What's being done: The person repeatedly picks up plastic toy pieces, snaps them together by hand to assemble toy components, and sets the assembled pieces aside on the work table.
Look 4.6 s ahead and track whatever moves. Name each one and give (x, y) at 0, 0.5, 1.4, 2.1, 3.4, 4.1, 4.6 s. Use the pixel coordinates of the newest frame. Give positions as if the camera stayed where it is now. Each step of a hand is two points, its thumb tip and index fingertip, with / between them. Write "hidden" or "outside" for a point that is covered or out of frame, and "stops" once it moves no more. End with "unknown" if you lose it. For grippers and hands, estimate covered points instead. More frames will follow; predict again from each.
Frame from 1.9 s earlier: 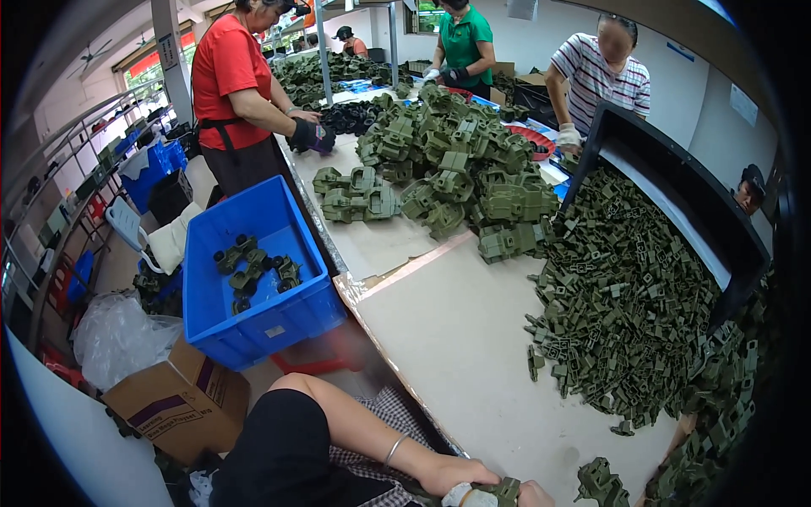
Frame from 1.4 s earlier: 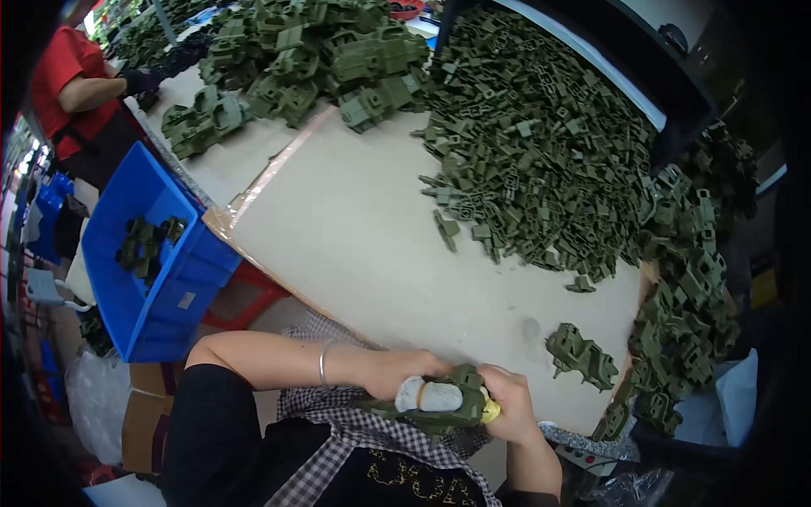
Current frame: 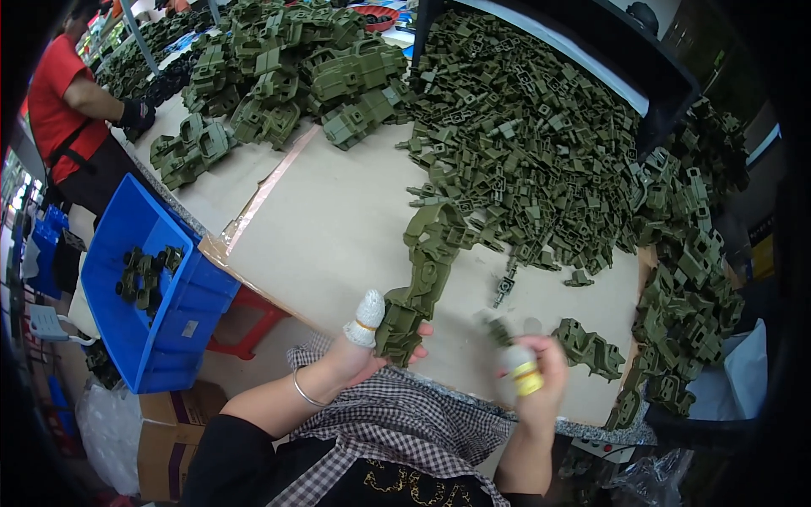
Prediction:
green toy vehicle body half: (422, 281) (501, 373) (378, 311) (384, 310) (430, 342) (396, 322) (463, 345)
green toy vehicle body half: (589, 347) (589, 347) (589, 347) (452, 330) (479, 345) (425, 320) (484, 338)
small green plastic connector: (498, 332) (478, 399) (437, 360) hidden hidden hidden hidden
left hand: (370, 293)/(419, 309) (455, 389)/(463, 334) (369, 318)/(426, 301) (409, 317)/(441, 278) (458, 345)/(469, 326) (383, 286)/(432, 272) (461, 348)/(477, 312)
right hand: (509, 356)/(517, 340) (447, 379)/(448, 359) (594, 367)/(627, 335) (435, 389)/(499, 338) (461, 358)/(511, 311) (481, 371)/(513, 309) (493, 368)/(500, 320)

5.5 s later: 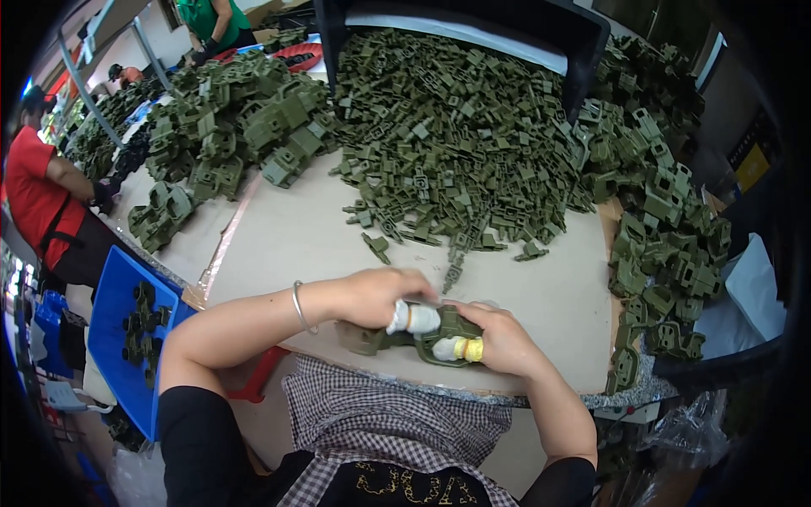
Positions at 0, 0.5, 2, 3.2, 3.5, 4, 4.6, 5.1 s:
green toy vehicle body half: (418, 338) (425, 324) (170, 207) hidden hidden hidden hidden hidden
green toy vehicle body half: (437, 326) (426, 314) (172, 200) hidden hidden hidden hidden hidden
green toy vehicle body half: hidden hidden hidden (356, 345) (417, 353) (359, 355) (363, 355) (399, 377)
green toy vehicle body half: hidden hidden hidden (369, 349) (435, 358) (570, 310) stops
small green plastic connector: (452, 273) (452, 273) (452, 273) (452, 273) (452, 273) (452, 273) (455, 290) hidden
left hand: (421, 322)/(433, 295) (376, 329)/(388, 288) (185, 218)/(165, 219) (329, 307)/(360, 286) (425, 359)/(433, 328) (328, 308)/(363, 300) (343, 324)/(388, 325) (403, 396)/(409, 328)
right hand: (454, 345)/(452, 305) (400, 344)/(413, 300) (535, 338)/(553, 303) (406, 409)/(437, 339) (415, 386)/(459, 322) (562, 321)/(585, 285) (476, 314)/(474, 295) (431, 389)/(434, 369)

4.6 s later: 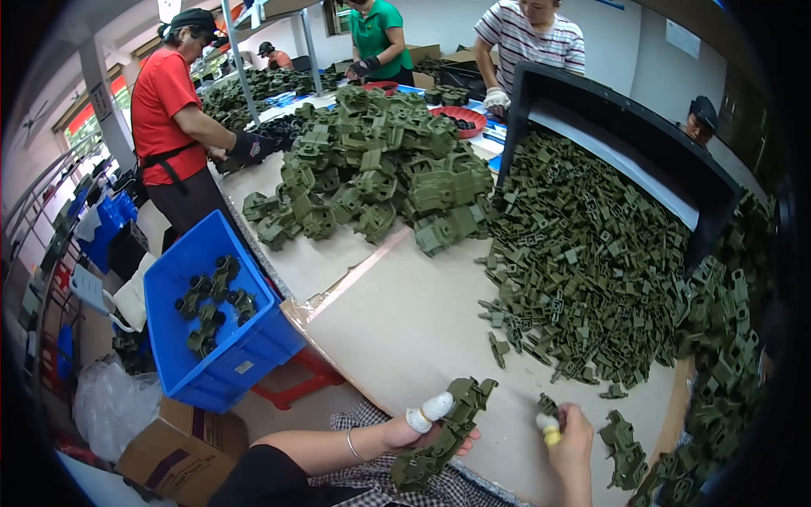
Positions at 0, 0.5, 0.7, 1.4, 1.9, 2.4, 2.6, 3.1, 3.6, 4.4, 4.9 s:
green toy vehicle body half: (446, 433) (466, 462) (462, 472) (475, 500) (469, 499) (451, 387) (433, 391) (487, 397) (532, 471) (547, 447) (477, 403)
small green plastic connector: (547, 406) hidden hidden hidden hidden (484, 368) (466, 371) (531, 378) hidden hidden (518, 382)
small green plastic connector: hidden hidden hidden hidden hidden (570, 366) (570, 366) (474, 448) hidden hidden (474, 458)
left hand: (445, 402)/(478, 415) (465, 479)/(497, 425) (459, 490)/(499, 438) (466, 501)/(474, 492) outside/(456, 491) (426, 384)/(459, 410) (398, 387)/(434, 410) (447, 401)/(477, 416) (484, 484)/(502, 434) (483, 464)/(503, 427) (440, 398)/(482, 394)
right hand: (551, 430)/(557, 414) (485, 479)/(497, 464) (485, 483)/(494, 464) (491, 498)/(501, 486) (485, 496)/(492, 481) (567, 392)/(587, 366) (577, 383)/(589, 360) (488, 475)/(484, 455) (478, 473)/(487, 453) (482, 475)/(489, 460) (605, 477)/(643, 452)

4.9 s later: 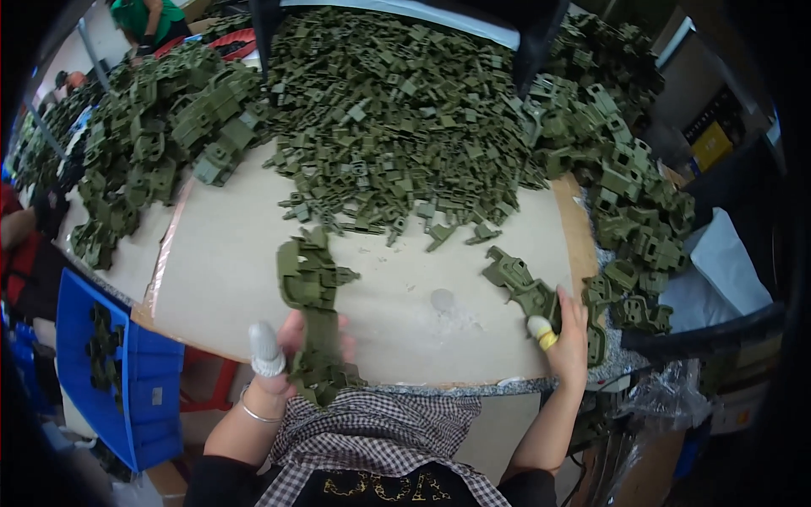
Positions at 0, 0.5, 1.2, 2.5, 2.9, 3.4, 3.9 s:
green toy vehicle body half: (317, 317) (320, 313) (321, 325) (325, 318) (306, 335) (383, 338) (384, 334)
green toy vehicle body half: (523, 286) (356, 314) (345, 332) (332, 318) (311, 328) (393, 328) (401, 322)
left hand: (267, 332)/(324, 303) (297, 333)/(340, 287) (308, 327)/(345, 292) (331, 337)/(354, 305) (308, 323)/(321, 286) (369, 331)/(378, 294) (377, 330)/(385, 307)
right hand: (532, 328)/(560, 289) (363, 391)/(411, 331) (360, 391)/(390, 330) (362, 383)/(389, 324) (366, 388)/(378, 326) (405, 356)/(402, 300) (404, 354)/(398, 303)

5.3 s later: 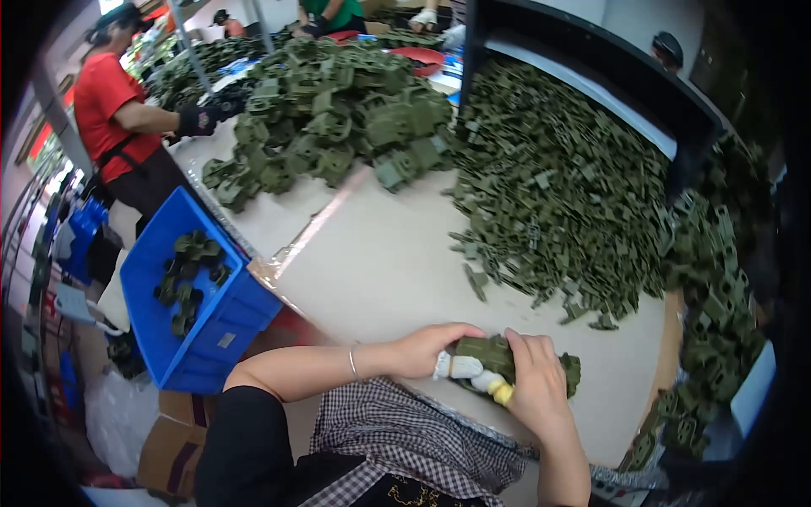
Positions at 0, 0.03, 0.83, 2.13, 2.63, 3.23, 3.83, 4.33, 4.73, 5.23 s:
green toy vehicle body half: (501, 363) (497, 362) (252, 155) hidden hidden hidden hidden hidden hidden hidden
green toy vehicle body half: (504, 352) (500, 351) (260, 151) hidden hidden hidden hidden hidden hidden hidden
green toy vehicle body half: hidden hidden hidden (640, 350) (499, 381) (480, 396) (432, 412) (446, 378) (475, 330) (452, 411)
green toy vehicle body half: hidden hidden hidden (625, 349) (509, 384) (503, 409) (610, 371) stops
small green plastic connector: (603, 323) (603, 323) (603, 323) (603, 323) (603, 323) (603, 323) (572, 308) (483, 368) (517, 323) hidden
left hand: (461, 363)/(475, 332) (462, 363)/(476, 332) (275, 156)/(254, 155) (495, 412)/(523, 367) (486, 356)/(499, 323) (474, 403)/(486, 371) (440, 360)/(473, 394) (446, 346)/(474, 359) (497, 312)/(508, 317) (447, 432)/(486, 378)
right hand: (490, 380)/(508, 336) (492, 383)/(512, 337) (628, 388)/(661, 370) (648, 400)/(660, 375) (555, 403)/(593, 364) (521, 405)/(551, 367) (567, 331)/(568, 315) (488, 393)/(497, 377) (528, 342)/(520, 340) (487, 420)/(486, 411)

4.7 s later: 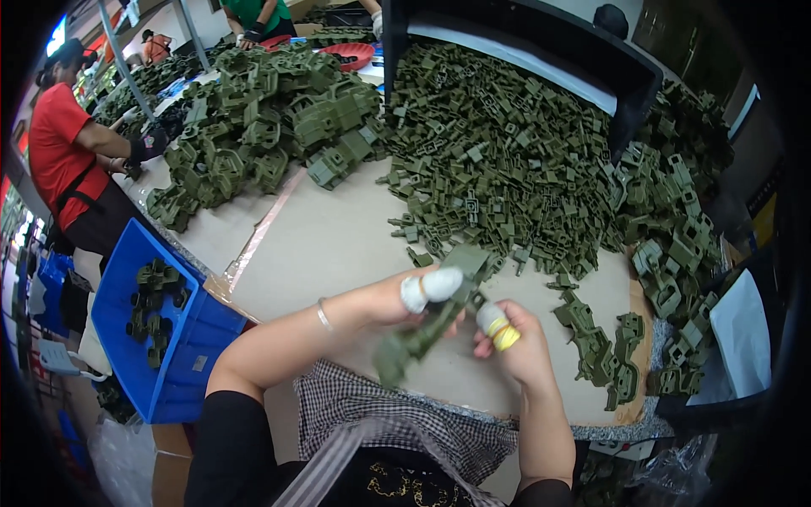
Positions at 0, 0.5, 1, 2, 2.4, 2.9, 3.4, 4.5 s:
green toy vehicle body half: (431, 314) (426, 398) (423, 430) (446, 397) (437, 421) (441, 426) (391, 301) (519, 387)
small green plastic connector: (476, 302) hidden hidden hidden hidden hidden (431, 279) hidden
small green plastic connector: (419, 259) (419, 259) (419, 259) (419, 259) (419, 259) (419, 259) hidden (474, 432)
left hand: (450, 294)/(464, 297) (423, 420)/(453, 361) (423, 408)/(441, 392) (443, 397)/(455, 386) (427, 427)/(437, 408) (433, 435)/(436, 415) (344, 320)/(387, 333) (459, 421)/(459, 363)
right hand: (490, 319)/(481, 319) (464, 402)/(462, 393) (456, 426)/(451, 410) (460, 395)/(461, 383) (462, 419)/(462, 402) (455, 428)/(457, 410) (471, 322)/(473, 297) (425, 406)/(427, 383)

